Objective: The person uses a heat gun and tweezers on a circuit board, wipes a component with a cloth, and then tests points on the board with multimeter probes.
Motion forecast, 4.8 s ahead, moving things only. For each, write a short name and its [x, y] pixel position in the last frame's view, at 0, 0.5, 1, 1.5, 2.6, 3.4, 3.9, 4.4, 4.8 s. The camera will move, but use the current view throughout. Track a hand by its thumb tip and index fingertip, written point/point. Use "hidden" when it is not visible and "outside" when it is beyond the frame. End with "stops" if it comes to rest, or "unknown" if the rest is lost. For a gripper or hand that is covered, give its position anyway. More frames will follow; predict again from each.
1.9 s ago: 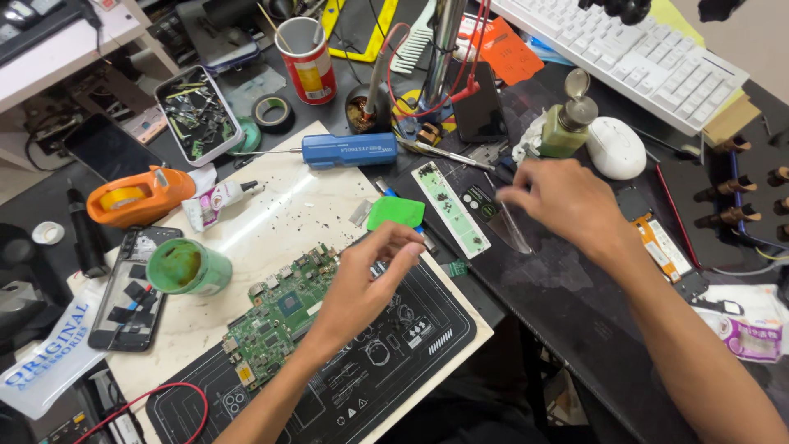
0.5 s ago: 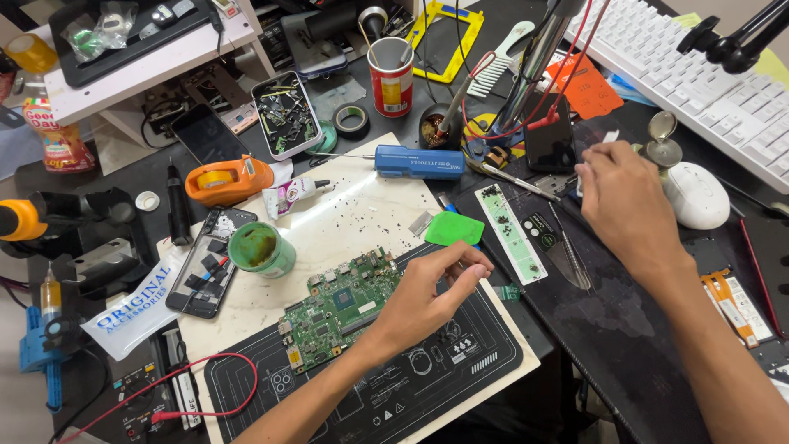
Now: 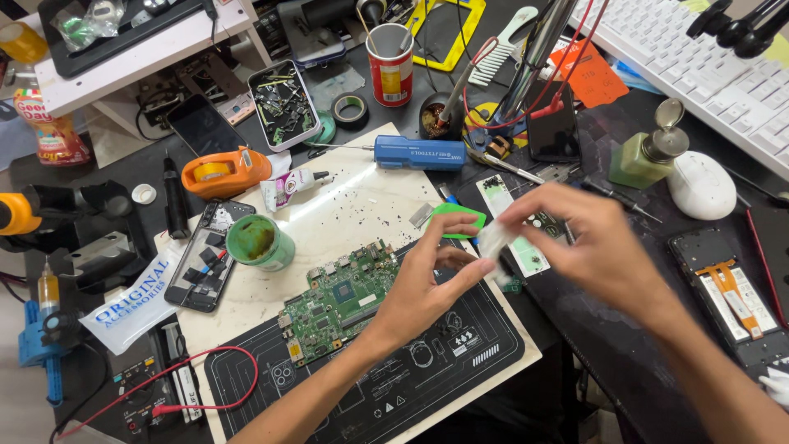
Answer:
crumpled white tissue: [494, 239] [462, 253] [459, 257] [465, 257] [499, 254] [699, 158] [688, 156] stops
left hand: [485, 265]/[475, 226] [472, 256]/[471, 250] [462, 252]/[469, 249] [463, 252]/[470, 245] [475, 265]/[489, 243] [505, 280]/[530, 269] [519, 276]/[542, 272] [537, 274]/[565, 270] [554, 273]/[579, 269]
right hand: [515, 233]/[509, 217] [487, 249]/[479, 231] [480, 258]/[471, 234] [478, 259]/[470, 246] [498, 239]/[493, 231] [693, 134]/[696, 126] [688, 137]/[688, 133] stops

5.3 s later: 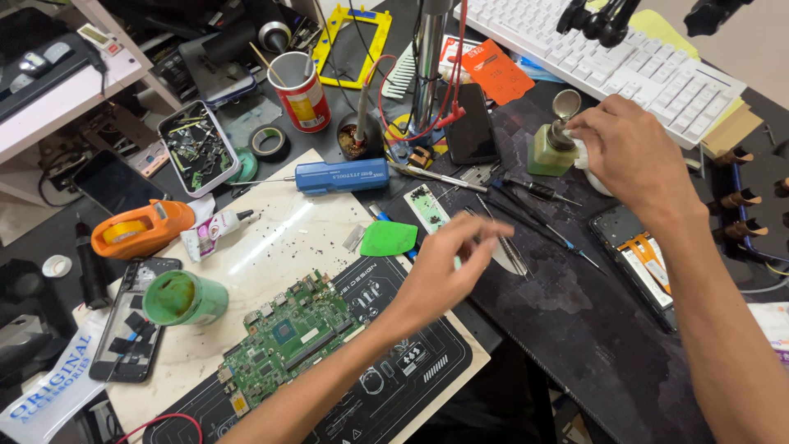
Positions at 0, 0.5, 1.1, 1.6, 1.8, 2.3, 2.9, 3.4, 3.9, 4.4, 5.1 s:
crumpled white tissue: [579, 150] [589, 151] [586, 152] [549, 160] [495, 212] [378, 309] [299, 311] stops
green pump bottle with metal flip lid: [552, 148] [556, 151] [554, 149] [541, 164] stops
left hand: [494, 244]/[508, 232] [565, 187]/[545, 130] [562, 172]/[540, 132] [487, 197]/[467, 134] [410, 247]/[403, 203] [271, 343]/[253, 308] [273, 359]/[246, 328] [269, 357]/[242, 327] [279, 361]/[251, 328] [286, 368]/[254, 329] [313, 392]/[261, 327]
right hand: [577, 132]/[574, 128] [582, 130]/[579, 123] [579, 133]/[575, 124] [550, 145]/[542, 132] [494, 193]/[486, 186] [369, 295]/[361, 289] [314, 326]/[307, 317] [332, 330]/[308, 320] [323, 334]/[300, 323] [327, 324]/[305, 320] [310, 325]/[308, 316]

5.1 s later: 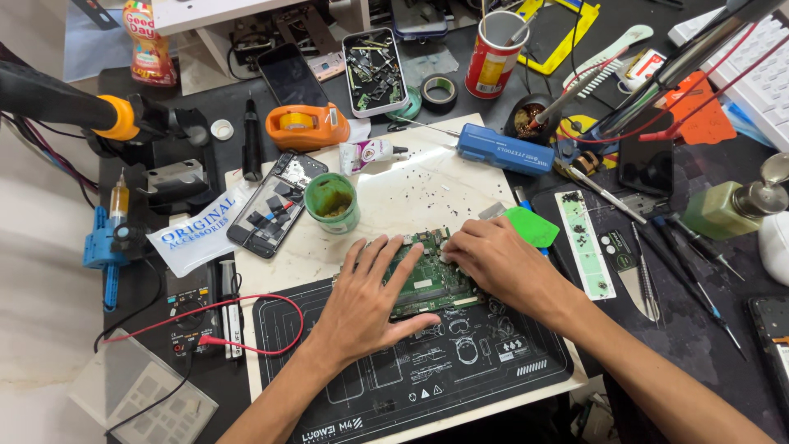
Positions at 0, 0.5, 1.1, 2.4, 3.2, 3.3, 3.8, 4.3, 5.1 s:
crumpled white tissue: [445, 249] [444, 247] [467, 232] hidden hidden hidden [439, 251] [441, 249] hidden
right hand: [452, 264]/[451, 254] [450, 263]/[451, 253] [469, 239]/[470, 229] [439, 271]/[441, 261] [447, 268]/[442, 254] [450, 264]/[445, 256] stops

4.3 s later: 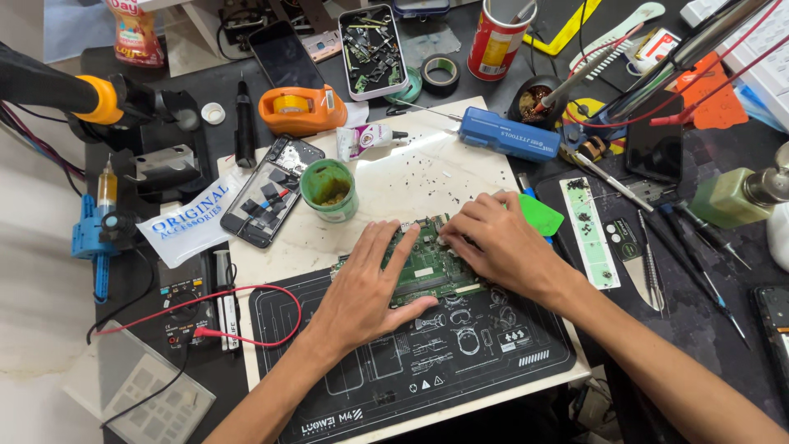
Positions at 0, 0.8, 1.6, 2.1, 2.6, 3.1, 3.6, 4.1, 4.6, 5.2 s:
crumpled white tissue: [444, 236] hidden hidden hidden hidden hidden hidden hidden [463, 227] [459, 235]
right hand: [449, 250]/[448, 239] [449, 248]/[449, 238] [448, 249]/[449, 239] [452, 246]/[451, 236] [451, 249]/[452, 239] [453, 246]/[454, 239] [450, 249]/[450, 241] [459, 238]/[457, 230] [473, 238]/[464, 228] [468, 243]/[459, 235]

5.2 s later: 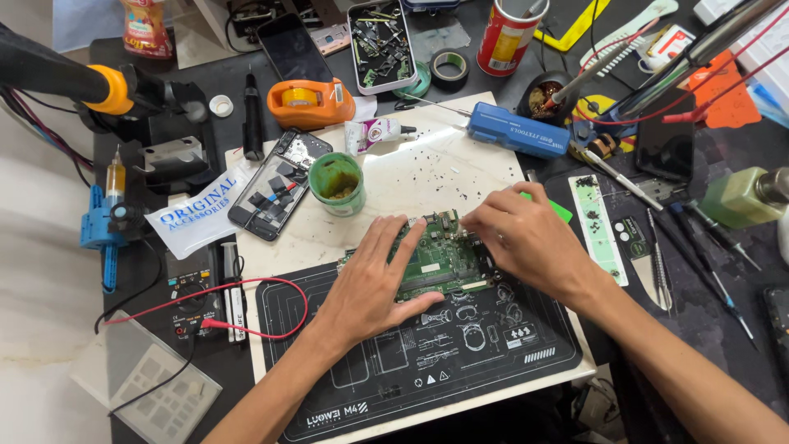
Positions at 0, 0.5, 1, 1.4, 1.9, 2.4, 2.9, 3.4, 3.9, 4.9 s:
right hand: [475, 238]/[466, 230] [458, 251]/[453, 247] [454, 244]/[452, 237] [457, 247]/[454, 240] [468, 250]/[461, 242] [462, 246]/[458, 239] [461, 246]/[457, 238] [464, 248]/[459, 239] [461, 245]/[457, 234] [497, 224]/[490, 216]

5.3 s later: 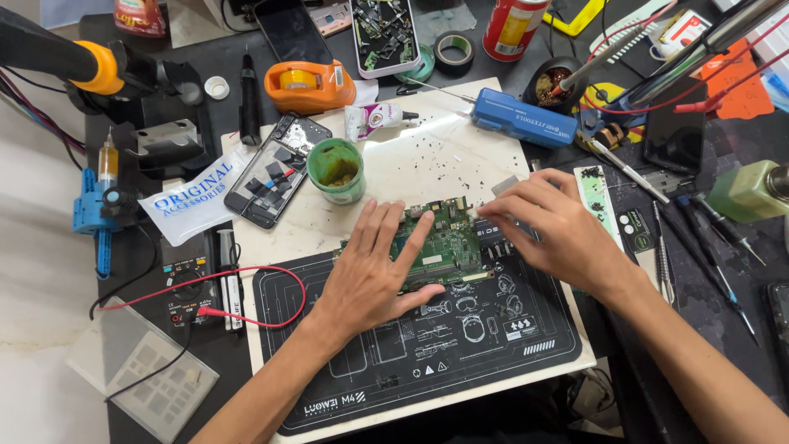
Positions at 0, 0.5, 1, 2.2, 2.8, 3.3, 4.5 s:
crumpled white tissue: [476, 213] [454, 230] [595, 143] hidden [639, 180] stops
right hand: [493, 229]/[484, 216] [472, 239]/[463, 230] [598, 144]/[591, 130] [600, 163]/[602, 141] [462, 242]/[450, 208] [462, 241]/[450, 219] [460, 251]/[446, 217]

